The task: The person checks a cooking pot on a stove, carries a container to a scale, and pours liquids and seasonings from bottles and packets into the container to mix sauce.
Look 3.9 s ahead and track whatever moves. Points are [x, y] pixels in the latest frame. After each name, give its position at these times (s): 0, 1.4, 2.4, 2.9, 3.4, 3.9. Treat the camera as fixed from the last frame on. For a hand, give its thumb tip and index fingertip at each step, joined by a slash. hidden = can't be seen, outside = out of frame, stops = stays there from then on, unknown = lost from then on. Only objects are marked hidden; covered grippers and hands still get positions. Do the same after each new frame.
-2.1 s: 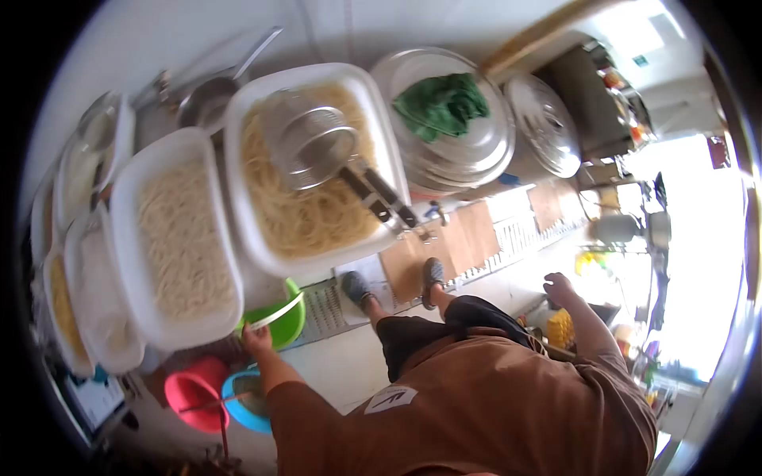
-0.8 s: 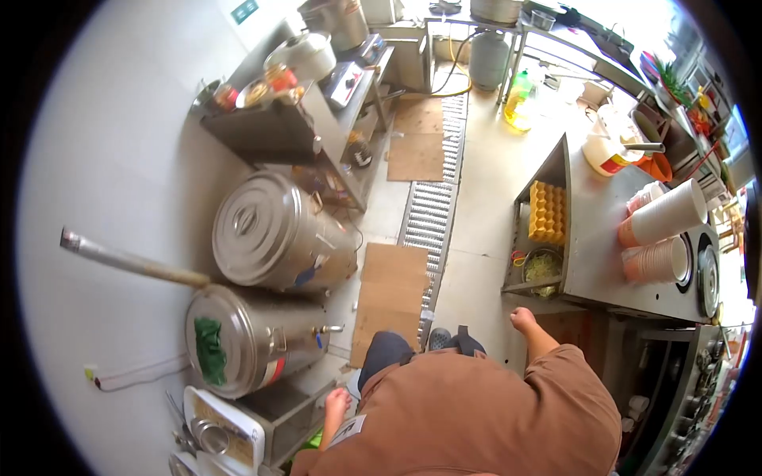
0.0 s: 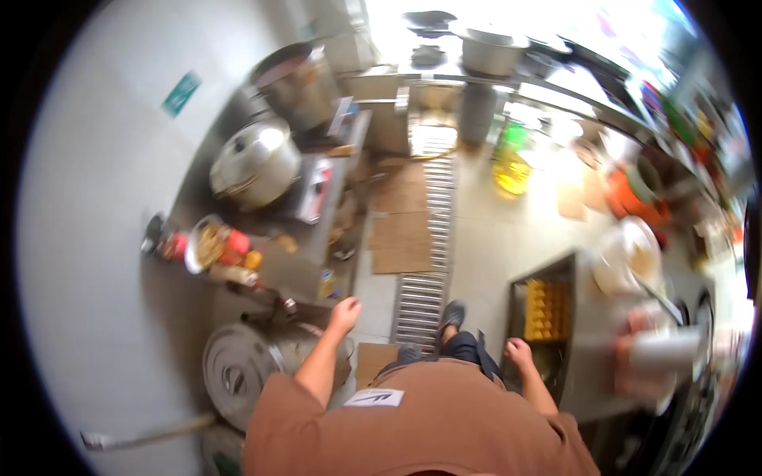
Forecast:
aluminum pot lid with black knob: [249, 158] [250, 151] [197, 150] [191, 156] [182, 167] [207, 144]
left hand: [360, 306]/[357, 299] [242, 134]/[230, 140] [191, 141]/[194, 144] [189, 146]/[192, 149] [182, 160]/[185, 163] [209, 123]/[210, 130]
right hand: [507, 344]/[505, 342] [473, 167]/[473, 171] [464, 152]/[464, 156] [470, 158]/[471, 163] [432, 78]/[436, 86] [422, 73]/[423, 77]

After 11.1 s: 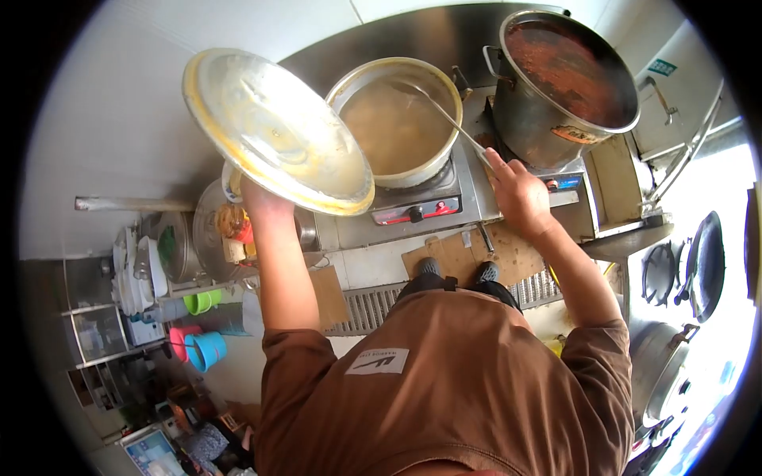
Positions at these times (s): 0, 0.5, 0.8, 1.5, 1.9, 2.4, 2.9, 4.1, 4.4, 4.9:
aluminum pot lid with black knob: hidden [294, 112] [306, 99] [333, 94] [351, 84] [373, 84] [366, 59] [398, 112] stops
long steel cooking ladle: [443, 115] [539, 174] [628, 289] [649, 291] [657, 292] stops
right hand: [501, 183]/[494, 152] [560, 276]/[557, 256] [601, 330]/[601, 324] [631, 327]/[634, 325] [628, 332]/[638, 329] [583, 338]/[588, 332] [535, 366]/[539, 364] [543, 366]/[542, 364] [550, 362]/[553, 361] [530, 381]/[532, 380]

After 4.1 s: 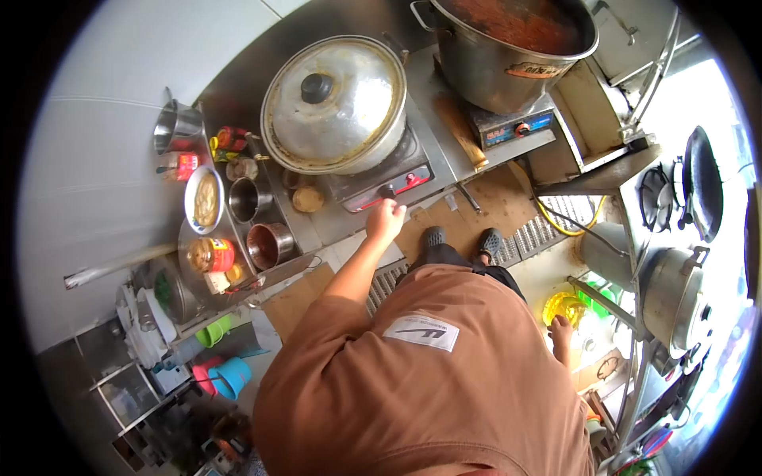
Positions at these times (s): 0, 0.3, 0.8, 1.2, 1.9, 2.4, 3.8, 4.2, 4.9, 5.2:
left hand: [403, 206]/[393, 205] [399, 200]/[386, 201] [397, 198]/[381, 201] [399, 196]/[385, 202] [397, 196]/[384, 201] [401, 195]/[388, 202] [421, 386]/[421, 387] [391, 398]/[395, 398] outside outside
right hand: [555, 318]/[554, 316] [562, 315]/[564, 313] [546, 337]/[547, 334] [563, 317]/[562, 314] [509, 340]/[507, 339] [490, 339]/[487, 339] [553, 235]/[556, 243] [455, 289]/[460, 289] [325, 341]/[324, 339] [288, 350]/[287, 349]

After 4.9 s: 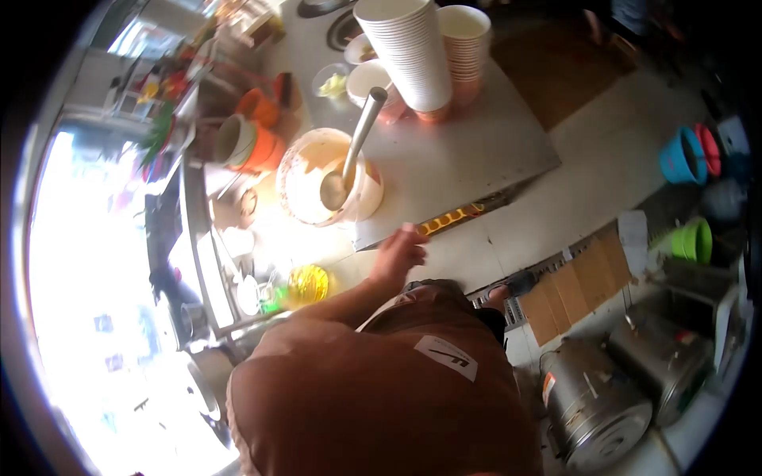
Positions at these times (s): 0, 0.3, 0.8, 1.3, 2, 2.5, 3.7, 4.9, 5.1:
white plastic bucket with red and yellow label: [329, 177] [328, 182] [356, 230] [537, 134] [644, 30] hidden hidden hidden hidden
steel sauce ladle with thick handle: [354, 151] [354, 151] [354, 151] [588, 49] [664, 40] hidden hidden hidden hidden
left hand: [407, 224]/[416, 230] [308, 221]/[312, 220] [361, 265]/[358, 267] [539, 116]/[539, 125] [653, 23]/[651, 26] unknown
right hand: [517, 380]/[516, 383] [584, 325]/[585, 326] [636, 245]/[636, 247] [666, 197]/[667, 197] [701, 162]/[701, 165] [714, 134]/[713, 134] unknown

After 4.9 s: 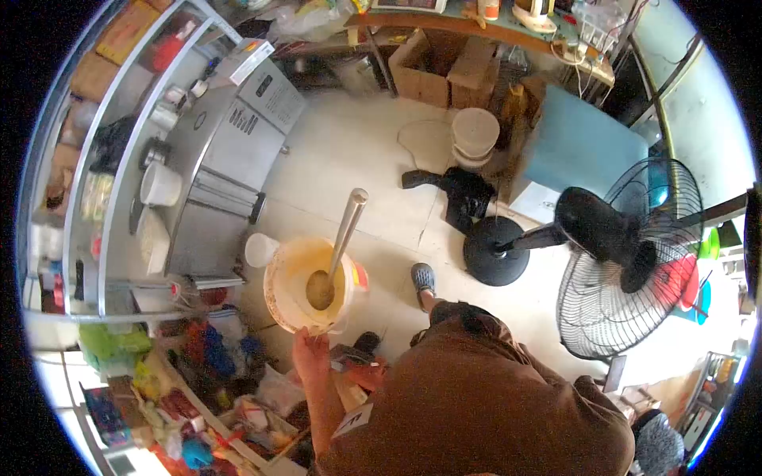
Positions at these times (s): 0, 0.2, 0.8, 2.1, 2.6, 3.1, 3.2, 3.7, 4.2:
white plastic bucket with red and yellow label: [314, 286] [293, 257] [270, 155] [307, 62] [321, 50] [339, 12] outside outside outside
steel sauce ladle with thick handle: [337, 251] [310, 220] [291, 119] [328, 33] [345, 23] outside outside outside outside
beige plastic colander basket: hidden hidden hidden outside outside [591, 133] stops
left hand: [299, 328]/[305, 325] [271, 294]/[276, 291] [248, 167]/[253, 168] [285, 64]/[285, 58] [294, 49]/[295, 51] [307, 3]/[311, 5] outside outside outside
right hand: [510, 347]/[511, 351] [486, 323]/[487, 328] [456, 195]/[460, 193] outside [453, 5]/[460, 8] [576, 146]/[571, 146] [574, 143]/[568, 141] [470, 43]/[468, 47] outside/[450, 2]

